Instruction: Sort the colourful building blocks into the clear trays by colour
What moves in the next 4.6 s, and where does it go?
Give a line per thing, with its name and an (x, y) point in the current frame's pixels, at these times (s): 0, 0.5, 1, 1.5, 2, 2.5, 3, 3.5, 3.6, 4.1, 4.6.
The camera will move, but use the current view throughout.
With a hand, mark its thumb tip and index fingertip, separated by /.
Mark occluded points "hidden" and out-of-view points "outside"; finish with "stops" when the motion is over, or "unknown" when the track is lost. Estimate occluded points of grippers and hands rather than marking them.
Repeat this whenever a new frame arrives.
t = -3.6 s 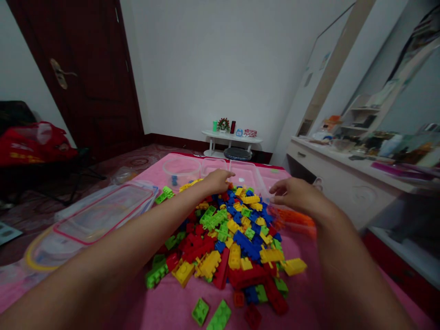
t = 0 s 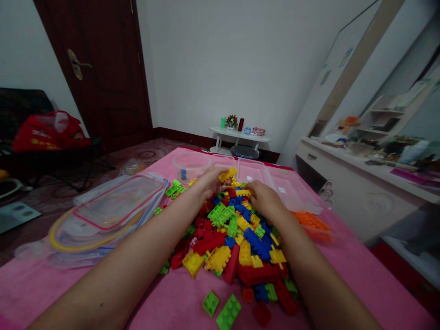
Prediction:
long yellow block: (228, 174) (249, 171) (245, 183) (259, 174) (275, 183) (291, 193) stops
bunch of green blocks: hidden hidden hidden hidden hidden (231, 220) (228, 216) (232, 204) (234, 201) (230, 234) (234, 188)
left hand: (230, 169)/(231, 171) (236, 162)/(243, 180) (246, 169)/(250, 184) (240, 169)/(245, 177) (228, 178)/(230, 178) (222, 230)/(235, 208) (221, 232)/(221, 217) (223, 217)/(224, 208) (223, 209)/(227, 199) (212, 221)/(217, 208) (224, 175)/(221, 168)
right hand: (252, 196)/(244, 190) (249, 179)/(245, 172) (245, 187)/(244, 180) (256, 180)/(252, 174) (268, 182)/(271, 176) (238, 228)/(236, 210) (229, 231)/(230, 213) (234, 210)/(233, 205) (238, 207)/(238, 202) (238, 238)/(219, 224) (232, 192)/(229, 193)

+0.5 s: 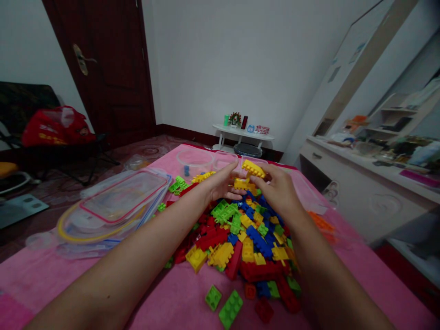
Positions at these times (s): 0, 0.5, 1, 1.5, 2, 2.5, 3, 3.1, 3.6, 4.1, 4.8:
long yellow block: (254, 169) (250, 181) (264, 172) (281, 182) (296, 192) stops
bunch of green blocks: hidden hidden hidden hidden (235, 218) (232, 213) (236, 202) (238, 198) (234, 231) (239, 185) (255, 161)
left hand: (241, 160)/(247, 178) (251, 166)/(255, 182) (244, 166)/(249, 175) (232, 176)/(233, 176) (226, 227)/(238, 206) (225, 229)/(225, 215) (227, 214)/(228, 206) (227, 207)/(231, 197) (215, 218)/(220, 205) (228, 173)/(225, 165) (207, 169)/(208, 166)
right hand: (254, 177)/(250, 170) (249, 185)/(248, 178) (260, 178)/(256, 172) (272, 180)/(275, 175) (242, 226)/(240, 207) (232, 228)/(234, 211) (237, 208)/(237, 203) (242, 204)/(242, 200) (242, 236)/(223, 221) (237, 190)/(233, 190) (249, 161)/(254, 166)

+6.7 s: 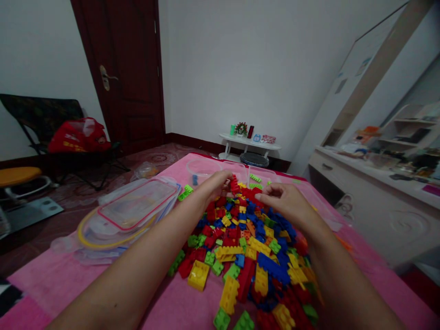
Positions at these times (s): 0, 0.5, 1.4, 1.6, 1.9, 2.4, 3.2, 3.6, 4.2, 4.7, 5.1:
bunch of red blocks: (250, 194) (246, 189) (248, 188) (239, 178) (228, 176) (232, 175) (238, 173) stops
handful of green blocks: hidden hidden hidden hidden hidden hidden hidden hidden hidden (279, 187) (262, 181)
left hand: (234, 181)/(236, 181) (247, 175)/(252, 187) (258, 180)/(261, 183) (245, 170)/(244, 172) (233, 168)/(231, 169) (213, 211)/(219, 203) (248, 167)/(248, 163) (238, 203)/(236, 193) (248, 196)/(251, 184) (259, 182)/(247, 176) (262, 179)/(250, 173)
right hand: (257, 195)/(265, 201) (255, 189)/(259, 186) (263, 181)/(258, 184) (256, 187)/(258, 191) (242, 214)/(238, 205) (240, 217)/(237, 207) (272, 191)/(269, 191) (284, 188)/(283, 190) (270, 211)/(269, 203) (279, 194)/(278, 188) (257, 189)/(255, 181)

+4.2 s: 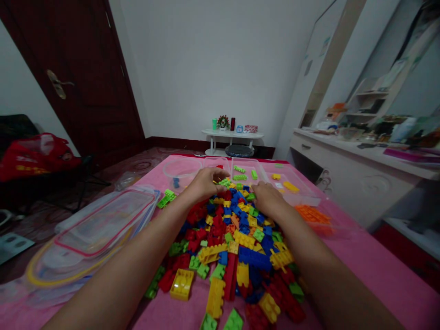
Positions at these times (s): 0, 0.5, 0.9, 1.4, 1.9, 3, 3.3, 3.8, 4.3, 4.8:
handful of green blocks: hidden (256, 175) (235, 172) (260, 163) (268, 182) (255, 176) stops
small green blocks: hidden hidden hidden hidden hidden hidden (236, 199) (230, 221) (240, 210) (237, 220)
left hand: (227, 189)/(230, 177) (233, 174)/(222, 169) (234, 170)/(224, 166) (231, 178)/(230, 180) (263, 291)/(289, 254) (214, 191)/(219, 184) (209, 190)/(216, 185) (207, 192)/(216, 186) (218, 176)/(219, 175) (220, 177)/(221, 182)
right hand: (253, 200)/(252, 192) (257, 181)/(256, 176) (231, 181)/(230, 174) (255, 172)/(257, 168) (272, 191)/(271, 191) (258, 212)/(251, 204) (237, 202)/(235, 200) (236, 230)/(227, 218) (241, 216)/(233, 210) (245, 224)/(231, 222)

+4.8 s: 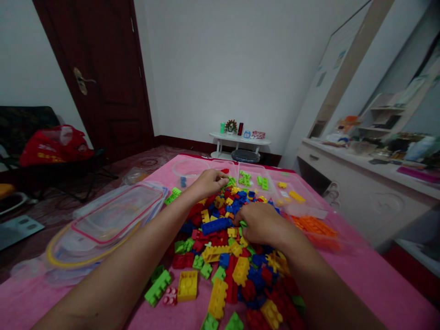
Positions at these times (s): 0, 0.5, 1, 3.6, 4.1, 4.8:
small green blocks: (243, 224) (246, 222) (249, 207) hidden hidden hidden
left hand: (228, 181)/(228, 185) (229, 178)/(222, 187) (231, 179)/(226, 187) (227, 186)/(232, 184) (222, 176)/(227, 174) (190, 136)/(196, 134)
right hand: (250, 229)/(236, 225) (251, 228)/(242, 224) (247, 211)/(243, 206) (280, 176)/(278, 177) (205, 261)/(197, 258) (163, 259)/(160, 251)

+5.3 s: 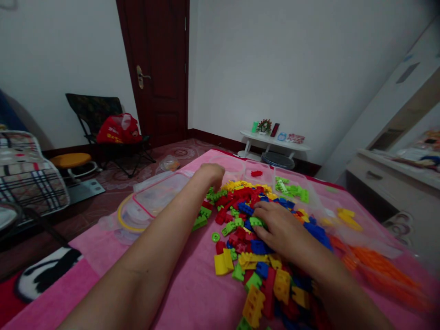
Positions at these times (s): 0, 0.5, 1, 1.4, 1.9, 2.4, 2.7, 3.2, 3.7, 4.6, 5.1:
cluster of green blocks: (256, 223) (275, 201) (291, 187) (306, 171) hidden hidden hidden hidden hidden hidden hidden
small red blocks: hidden hidden hidden hidden hidden hidden (257, 195) (275, 195) (272, 185) (268, 172) (268, 172)
left hand: (226, 190)/(222, 181) (230, 200)/(227, 196) (285, 195)/(276, 199) (260, 204)/(266, 189) (262, 186)/(256, 190) (250, 213)/(250, 201) (256, 207)/(249, 201) (281, 176)/(282, 186) unknown
right hand: (256, 224)/(256, 224) (271, 205)/(267, 199) (285, 190)/(284, 185) (297, 171)/(301, 168) (276, 208)/(262, 198) (277, 213)/(269, 206) (280, 205)/(276, 197) (286, 191)/(285, 179) (363, 172)/(357, 166) (282, 211)/(269, 203) (291, 209)/(283, 210)

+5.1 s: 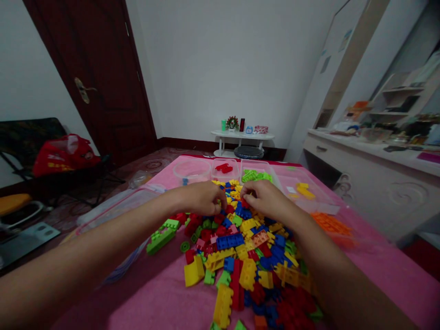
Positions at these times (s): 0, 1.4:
left hand: (215, 207)/(226, 210) (225, 187)/(230, 191)
right hand: (248, 196)/(243, 199) (237, 195)/(230, 194)

